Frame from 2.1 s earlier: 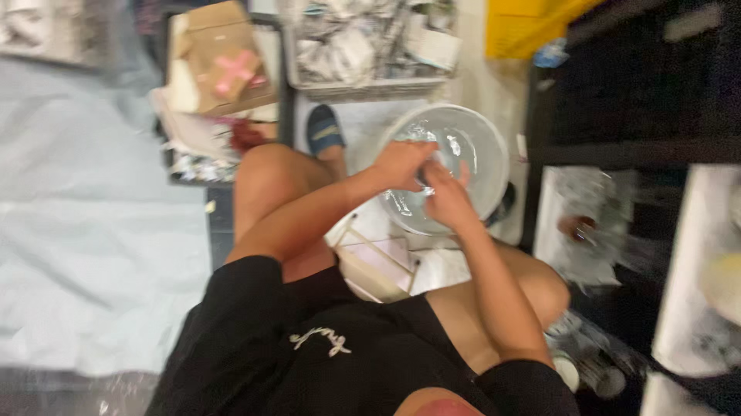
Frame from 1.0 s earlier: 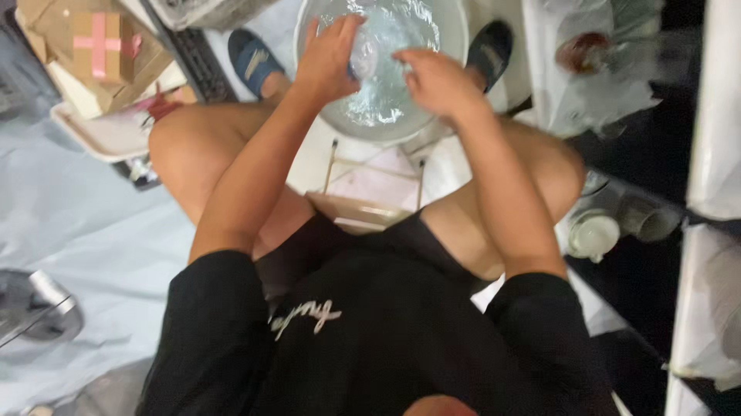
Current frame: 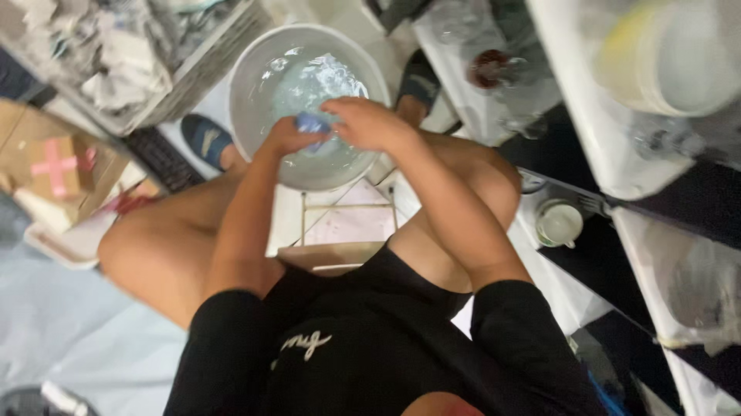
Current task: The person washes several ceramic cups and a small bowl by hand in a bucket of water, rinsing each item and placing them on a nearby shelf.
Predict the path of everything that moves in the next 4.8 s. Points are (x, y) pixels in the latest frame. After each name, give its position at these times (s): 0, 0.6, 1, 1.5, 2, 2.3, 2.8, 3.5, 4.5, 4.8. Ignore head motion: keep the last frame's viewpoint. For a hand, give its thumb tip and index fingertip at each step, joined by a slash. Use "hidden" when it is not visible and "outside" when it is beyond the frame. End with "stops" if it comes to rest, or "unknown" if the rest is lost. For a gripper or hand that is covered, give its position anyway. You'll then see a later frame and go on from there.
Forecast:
small blue ceramic cup with white inside: (313, 125) (308, 132) (319, 143) (309, 149) (297, 139) (313, 127) (331, 81) (332, 95) (317, 118) (314, 115)
left hand: (324, 139)/(312, 130) (319, 113)/(313, 128) (336, 163)/(308, 127) (319, 175)/(298, 130) (301, 167)/(285, 116) (320, 161)/(286, 115) (302, 129)/(282, 97) (297, 124)/(277, 97) (318, 153)/(297, 97) (319, 151)/(291, 101)
right hand: (335, 128)/(321, 108) (329, 133)/(317, 115) (331, 137)/(320, 120) (322, 139)/(310, 122) (325, 113)/(319, 108) (332, 94)/(311, 102) (321, 97)/(338, 61) (332, 111)/(335, 79) (327, 91)/(302, 115) (339, 94)/(327, 108)

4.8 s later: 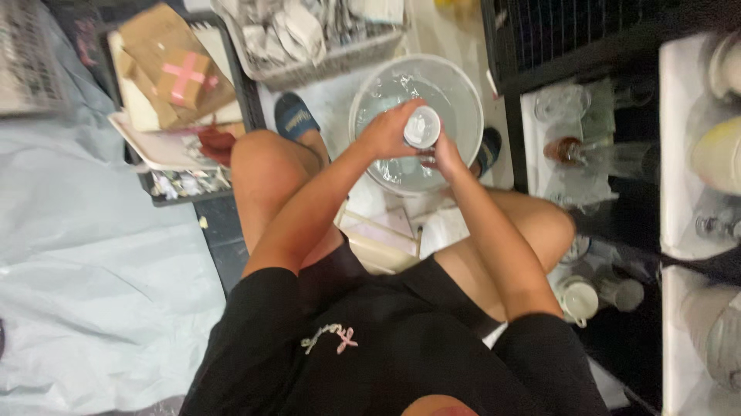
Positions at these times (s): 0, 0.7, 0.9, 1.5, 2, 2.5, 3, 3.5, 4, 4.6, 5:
small blue ceramic cup with white inside: (421, 127) (415, 124) (414, 123) (416, 123) (412, 127) (412, 117) (413, 117) (410, 117) (410, 118) (406, 127) (400, 138)
left hand: (424, 151)/(426, 102) (408, 147)/(412, 104) (411, 145)/(413, 101) (413, 149)/(413, 107) (408, 149)/(406, 109) (410, 140)/(406, 100) (410, 139)/(407, 99) (404, 139)/(408, 98) (402, 141)/(407, 99) (399, 146)/(406, 106) (383, 147)/(397, 125)
right hand: (442, 122)/(421, 131) (433, 149)/(416, 127) (429, 148)/(416, 125) (424, 157)/(408, 140) (425, 161)/(404, 140) (424, 148)/(408, 129) (422, 146)/(406, 127) (415, 154)/(399, 133) (414, 155)/(396, 127) (431, 148)/(413, 129) (435, 162)/(424, 146)

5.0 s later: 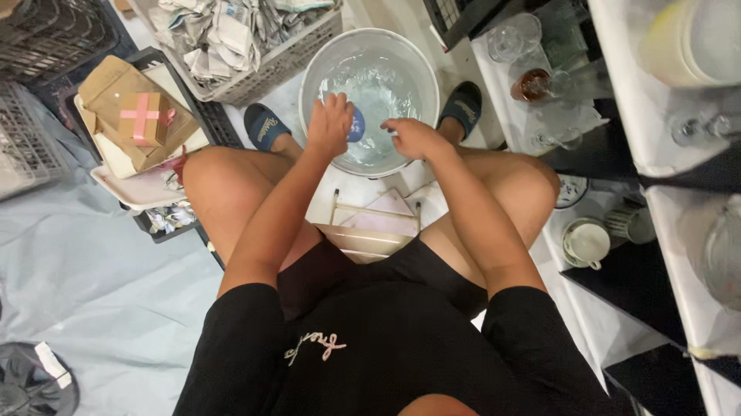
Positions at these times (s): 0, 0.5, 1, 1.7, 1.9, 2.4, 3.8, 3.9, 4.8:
small blue ceramic cup with white inside: (352, 124) (346, 126) (337, 114) (513, 251) (556, 314) (666, 320) (718, 371) stops
left hand: (340, 137)/(346, 111) (342, 150)/(333, 116) (330, 136)/(327, 102) (467, 254)/(487, 201) (506, 299)/(537, 267) (532, 331)/(571, 291) (530, 337)/(568, 311) (531, 339)/(569, 314) (537, 317)/(567, 286)
right hand: (397, 139)/(382, 124) (379, 134)/(370, 100) (368, 140)/(370, 105) (487, 284)/(560, 214) (522, 331)/(611, 292) (622, 302)/(689, 315) (653, 336)/(688, 344) (657, 347)/(691, 357) (703, 274)/outside

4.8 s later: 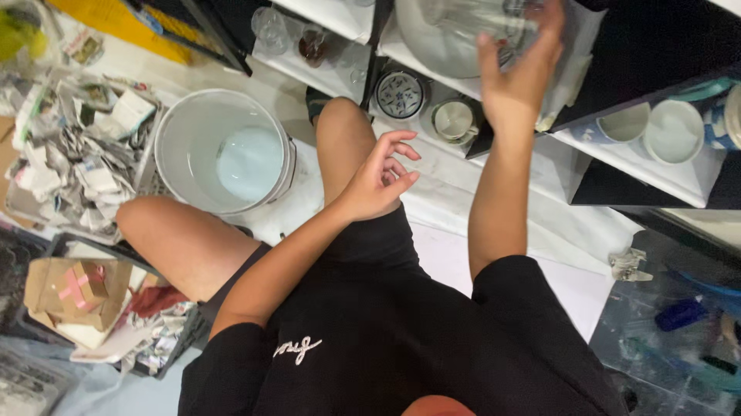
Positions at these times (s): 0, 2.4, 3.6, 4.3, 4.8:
clear drinking glass with red spot: (500, 21) (261, 133) (220, 122) (219, 126) (224, 128)
left hand: (415, 179)/(411, 136) (273, 131)/(266, 145) (255, 135)/(230, 116) (251, 140)/(235, 125) (251, 141)/(236, 123)
right hand: (481, 38)/outside (234, 91)/(244, 91) (237, 108)/(216, 112) (265, 137)/(253, 142) (259, 138)/(249, 139)

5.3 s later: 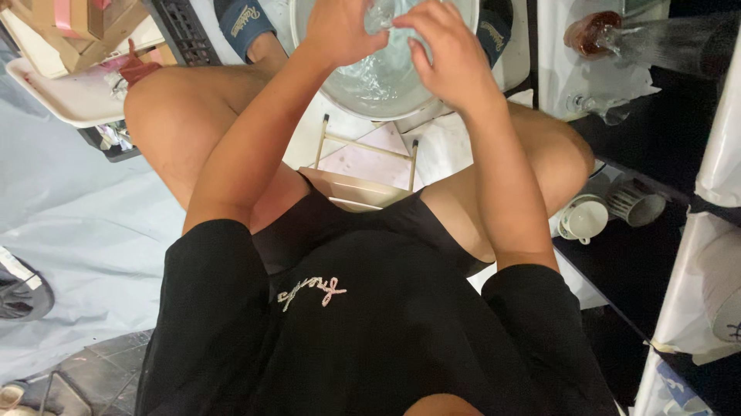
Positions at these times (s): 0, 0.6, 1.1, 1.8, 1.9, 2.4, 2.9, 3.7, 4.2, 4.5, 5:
clear drinking glass with red spot: (380, 14) (380, 12) (379, 30) (368, 35) (368, 39) (388, 30) (396, 31) (394, 31) (400, 30) (385, 29) (389, 43)
left hand: (384, 35)/(370, 4) (389, 33)/(370, 8) (378, 59)/(368, 22) (380, 54)/(354, 25) (375, 59)/(353, 27) (381, 50)/(381, 18) (392, 49)/(397, 11) (376, 36)/(389, 19) (375, 47)/(388, 17) (367, 41)/(388, 17) (381, 49)/(390, 19)
right hand: (413, 48)/(399, 26) (409, 57)/(401, 31) (421, 50)/(417, 21) (429, 47)/(428, 16) (429, 47)/(428, 14) (431, 41)/(429, 20) (401, 65)/(389, 45) (391, 73)/(381, 49) (385, 80)/(370, 44) (400, 72)/(376, 37) (383, 70)/(382, 54)

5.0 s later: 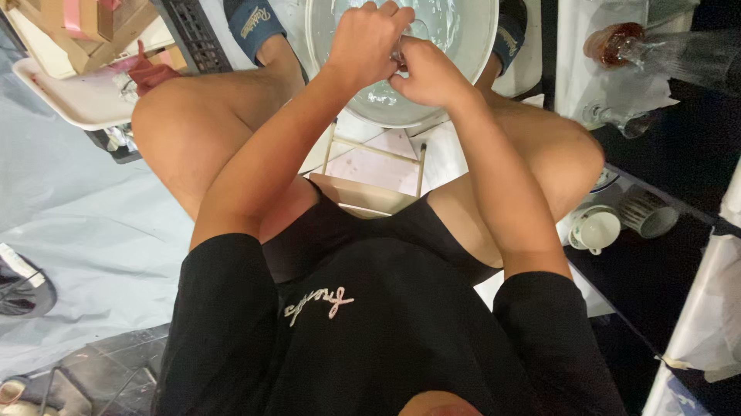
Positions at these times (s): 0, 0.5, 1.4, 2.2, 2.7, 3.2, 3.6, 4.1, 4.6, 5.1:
clear drinking glass with red spot: (399, 51) (394, 38) hidden (378, 27) (384, 30) (393, 34) (390, 48) (398, 61) (399, 39) (410, 40)
right hand: (394, 78)/(392, 62) (421, 66)/(407, 35) (422, 62)/(420, 39) (425, 67)/(422, 40) (422, 68)/(419, 38) (424, 53)/(407, 34) (411, 65)/(386, 42) (398, 90)/(393, 75) (423, 60)/(407, 37) (413, 80)/(426, 25)

